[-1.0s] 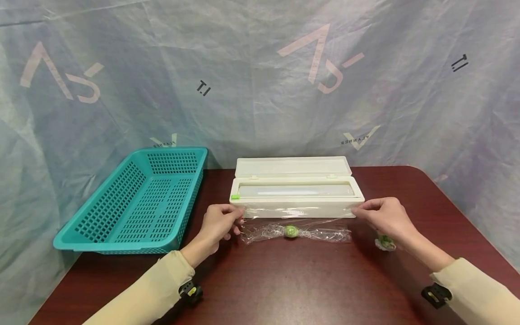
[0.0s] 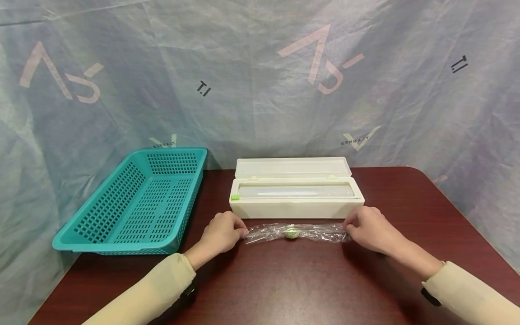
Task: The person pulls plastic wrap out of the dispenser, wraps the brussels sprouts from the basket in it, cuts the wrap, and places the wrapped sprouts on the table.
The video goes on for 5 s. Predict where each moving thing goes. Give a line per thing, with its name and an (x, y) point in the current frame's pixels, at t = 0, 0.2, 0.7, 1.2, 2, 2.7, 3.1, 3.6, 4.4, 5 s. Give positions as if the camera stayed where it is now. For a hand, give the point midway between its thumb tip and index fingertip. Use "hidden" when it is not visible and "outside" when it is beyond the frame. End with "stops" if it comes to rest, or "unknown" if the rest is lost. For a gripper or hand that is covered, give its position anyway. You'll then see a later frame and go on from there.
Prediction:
green brussels sprout: (292, 233) (292, 233) (292, 233) (291, 233) (289, 240) (289, 240) (289, 242) (285, 247) (281, 257) (284, 252)
clear plastic wrap sheet: (296, 233) (295, 234) (296, 233) (291, 233) (289, 240) (289, 240) (289, 242) (285, 247) (283, 259) (290, 266)
left hand: (247, 233) (249, 232) (287, 223) (288, 234) (282, 243) (281, 244) (281, 245) (277, 247) (276, 244) (290, 253)
right hand: (346, 230) (342, 232) (312, 226) (298, 235) (297, 246) (297, 245) (298, 250) (295, 258) (289, 273) (301, 272)

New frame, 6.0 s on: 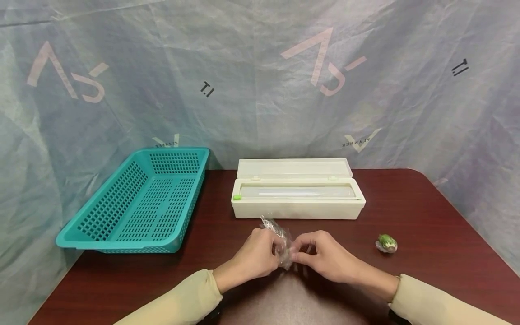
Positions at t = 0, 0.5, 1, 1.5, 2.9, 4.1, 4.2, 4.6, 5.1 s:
clear plastic wrap sheet: (284, 249) (282, 239) (282, 240) (281, 240) (287, 240) (287, 259) stops
right hand: (291, 260) (287, 248) (289, 248) (289, 247) (289, 237) (291, 266) stops

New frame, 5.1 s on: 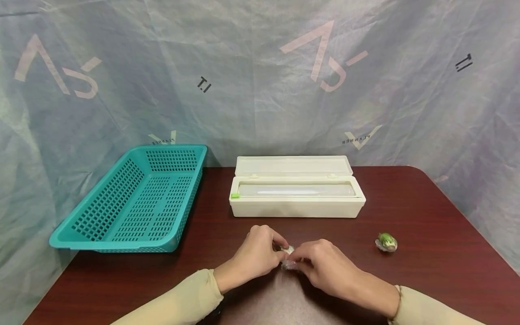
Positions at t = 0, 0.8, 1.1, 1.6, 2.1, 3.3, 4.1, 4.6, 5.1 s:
right hand: (290, 267) (290, 256) (290, 257) (290, 256) (285, 254) (285, 251) (284, 254) (285, 249) (288, 249)

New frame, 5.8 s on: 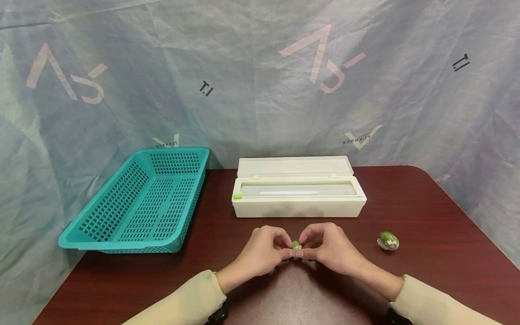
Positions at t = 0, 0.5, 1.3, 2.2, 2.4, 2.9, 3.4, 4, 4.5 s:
green brussels sprout: (297, 247) (295, 251) (295, 251) (342, 247) (347, 246) (349, 247) stops
clear plastic wrap sheet: (297, 249) (295, 251) (295, 251) (341, 247) (346, 247) stops
left hand: (294, 251) (296, 254) (295, 254) (319, 251) (328, 250) (336, 253) (335, 254) (331, 254) (331, 253)
right hand: (298, 250) (293, 255) (294, 256) (342, 248) (347, 248) (351, 249) (349, 247) (349, 252) (348, 253)

